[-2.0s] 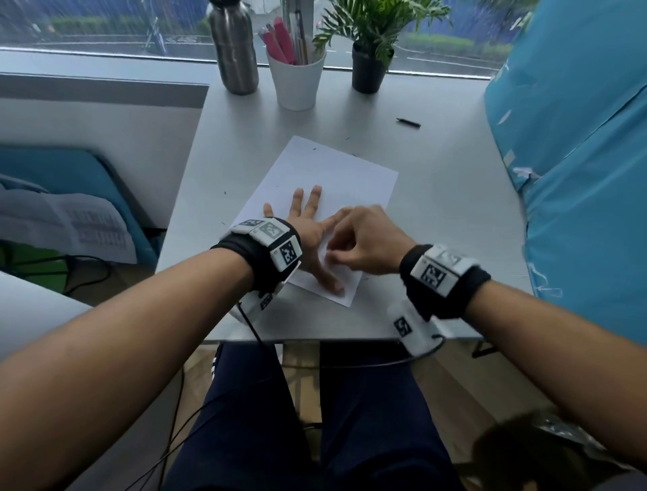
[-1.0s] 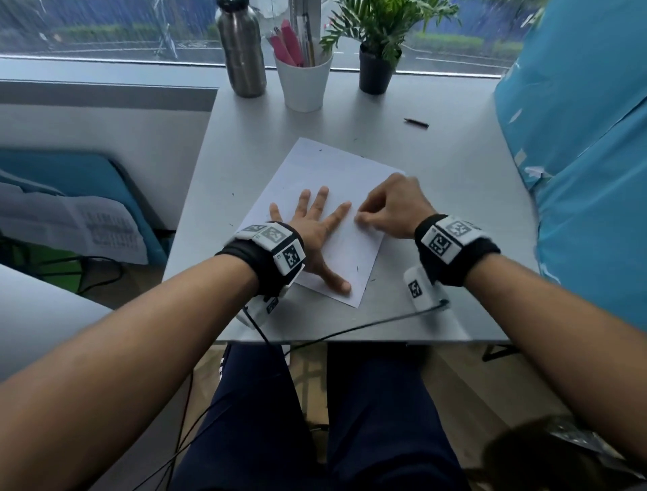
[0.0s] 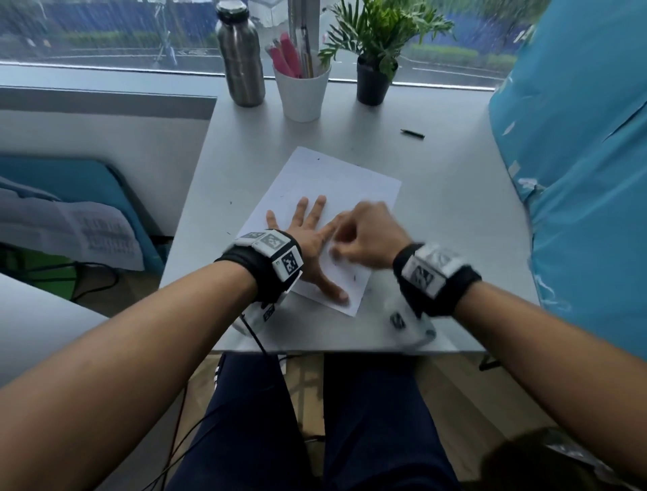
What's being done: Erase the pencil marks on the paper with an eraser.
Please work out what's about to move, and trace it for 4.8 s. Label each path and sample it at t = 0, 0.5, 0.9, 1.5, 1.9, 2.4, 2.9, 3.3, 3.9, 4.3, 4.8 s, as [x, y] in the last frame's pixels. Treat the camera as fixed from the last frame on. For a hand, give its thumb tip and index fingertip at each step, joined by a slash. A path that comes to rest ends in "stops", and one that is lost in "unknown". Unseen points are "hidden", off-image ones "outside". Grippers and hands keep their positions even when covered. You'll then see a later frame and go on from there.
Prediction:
small eraser: [335, 255] [350, 230] [332, 257] [329, 253] [359, 228] [359, 229] [360, 241] [344, 261] [351, 253] [363, 234] [348, 245]
left hand: [347, 303]/[345, 209] [348, 303]/[345, 210] [348, 300]/[345, 208] [350, 298]/[344, 206] [344, 290]/[340, 214] [329, 284]/[353, 213] [336, 287]/[352, 210] [347, 291]/[351, 210] stops
right hand: [340, 250]/[341, 251] [350, 227]/[352, 226] [337, 252]/[338, 251] [335, 244]/[338, 248] [359, 224]/[361, 221] [357, 222]/[362, 221] [358, 234]/[361, 232] [349, 255]/[353, 256] [355, 250]/[356, 248] [362, 229]/[364, 228] [351, 241]/[355, 241]

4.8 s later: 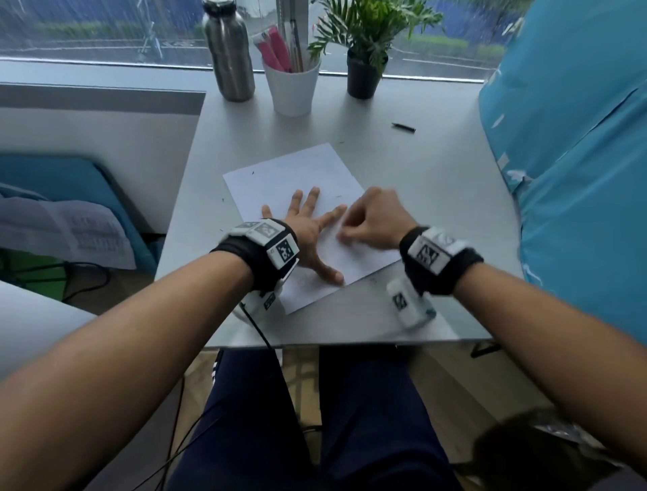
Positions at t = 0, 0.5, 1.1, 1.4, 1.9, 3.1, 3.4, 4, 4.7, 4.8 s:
small eraser: [341, 238] [322, 255] [322, 251] [321, 253] [330, 233] [369, 222] [369, 222] [369, 223] [310, 253] [325, 228]
left hand: [341, 286]/[342, 204] [342, 284]/[340, 202] [341, 285]/[340, 203] [342, 284]/[338, 201] [343, 282]/[333, 196] [339, 262]/[313, 197] [357, 293]/[366, 241] [323, 289]/[330, 213] [318, 297]/[317, 208] [318, 296]/[317, 208]
right hand: [343, 234]/[348, 234] [331, 251]/[332, 252] [329, 249]/[333, 250] [330, 249]/[335, 250] [336, 227]/[340, 229] [371, 221]/[373, 218] [372, 223]/[373, 219] [373, 224]/[373, 221] [313, 244]/[316, 244] [322, 223]/[326, 223]

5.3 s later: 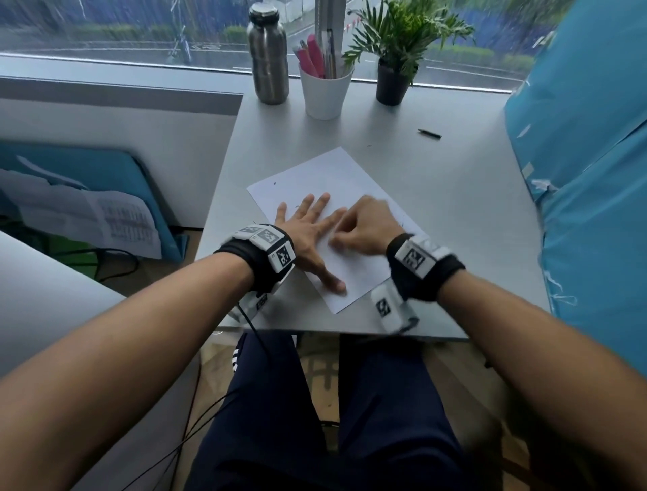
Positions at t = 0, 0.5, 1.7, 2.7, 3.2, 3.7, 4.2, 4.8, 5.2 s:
small eraser: [333, 244] [322, 245] [344, 245] [345, 261] [365, 244] [391, 226] [393, 228] [393, 228] [389, 232]
left hand: [343, 292]/[344, 206] [346, 290]/[337, 201] [346, 293]/[351, 213] [349, 292]/[356, 213] [349, 292]/[357, 213] [349, 291]/[351, 211] [394, 323]/[406, 266] [387, 295]/[397, 247] [342, 291]/[330, 206]
right hand: [336, 235]/[339, 236] [327, 237]/[331, 237] [347, 241]/[349, 239] [350, 253]/[352, 251] [366, 240]/[368, 237] [388, 224]/[392, 223] [394, 225]/[397, 221] [392, 224]/[394, 221] [391, 226]/[389, 226]

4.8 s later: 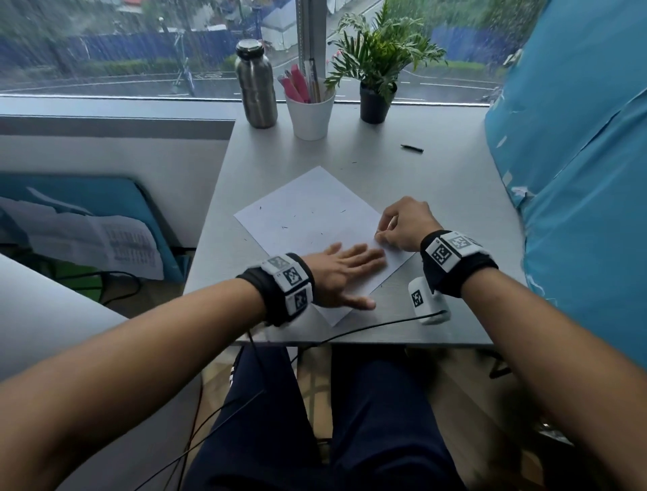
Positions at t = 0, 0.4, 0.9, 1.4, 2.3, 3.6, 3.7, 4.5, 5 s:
small eraser: [378, 239] [373, 243] [317, 274] [312, 285] [346, 256] [344, 259] [346, 259] [345, 260] [335, 283]
left hand: [373, 304]/[382, 256] [329, 301]/[317, 221] [326, 308]/[318, 219] [326, 308]/[318, 219] [286, 239]/[282, 206] [325, 291]/[305, 232] [322, 285]/[306, 232] [328, 292]/[309, 232] [341, 319]/[333, 240]
right hand: [377, 235]/[379, 232] [375, 237]/[372, 237] [316, 269]/[319, 266] [313, 277]/[316, 272] [348, 254]/[350, 252] [342, 258]/[344, 253] [348, 260]/[350, 255] [346, 259]/[349, 256] [334, 281]/[336, 275]

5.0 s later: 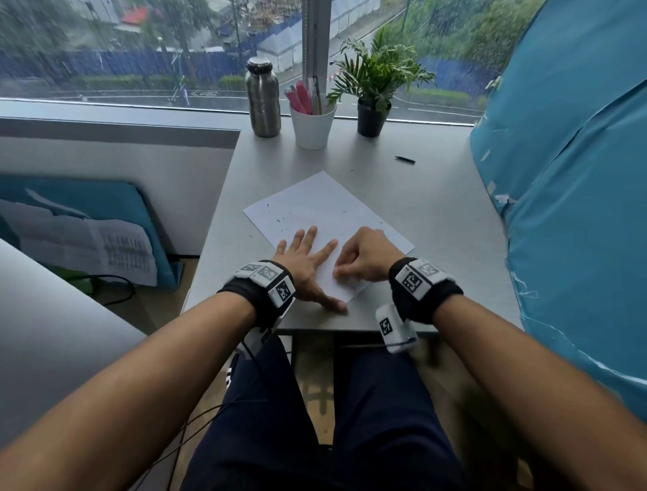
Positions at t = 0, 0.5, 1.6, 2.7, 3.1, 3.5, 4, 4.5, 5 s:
small eraser: [337, 275] [331, 290] [357, 256] [348, 279] [352, 276] [354, 273] [364, 262] [370, 247] [384, 243]
left hand: [343, 309]/[334, 238] [343, 309]/[334, 238] [344, 312]/[350, 240] [345, 313]/[353, 237] [344, 314]/[353, 239] [345, 314]/[354, 239] [351, 308]/[353, 239] [351, 307]/[352, 237] [366, 279]/[369, 234]
right hand: [336, 273]/[338, 269] [334, 285]/[334, 281] [357, 254]/[358, 252] [352, 274]/[351, 270] [357, 273]/[356, 268] [359, 270]/[358, 264] [364, 262]/[364, 258] [369, 245]/[372, 243] [384, 240]/[387, 240]

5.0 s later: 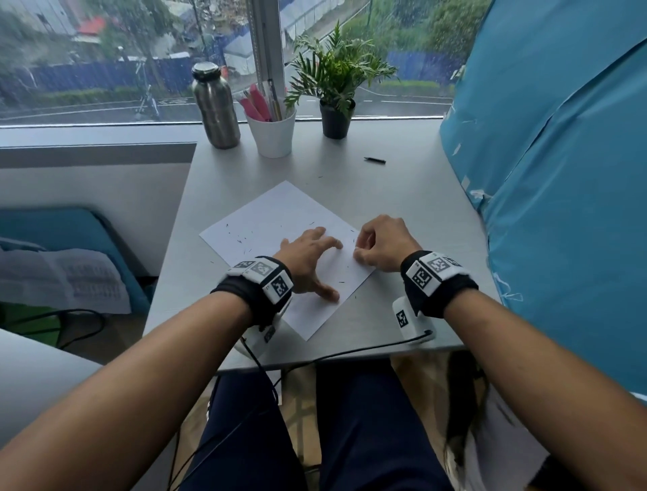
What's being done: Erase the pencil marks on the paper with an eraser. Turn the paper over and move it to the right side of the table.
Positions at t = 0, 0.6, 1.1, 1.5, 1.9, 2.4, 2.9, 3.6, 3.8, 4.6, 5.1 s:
small eraser: [357, 256] [336, 279] [339, 280] [351, 266] [352, 267] [368, 247] [378, 242] [364, 246] [339, 263] [373, 238] hidden
left hand: [340, 298]/[341, 247] [332, 302]/[345, 240] [330, 306]/[346, 242] [331, 306]/[347, 242] [335, 306]/[348, 241] [334, 305]/[350, 240] [335, 306]/[351, 240] [335, 306]/[344, 237] [336, 306]/[342, 236] [337, 303]/[344, 236] [279, 224]/[256, 195]
right hand: [357, 253]/[360, 252] [341, 275]/[341, 273] [344, 277]/[344, 274] [353, 264]/[356, 263] [356, 263]/[359, 265] [370, 246]/[375, 248] [377, 239]/[380, 240] [366, 246]/[369, 248] [345, 259]/[350, 261] [373, 237]/[378, 236] [352, 261]/[359, 256]

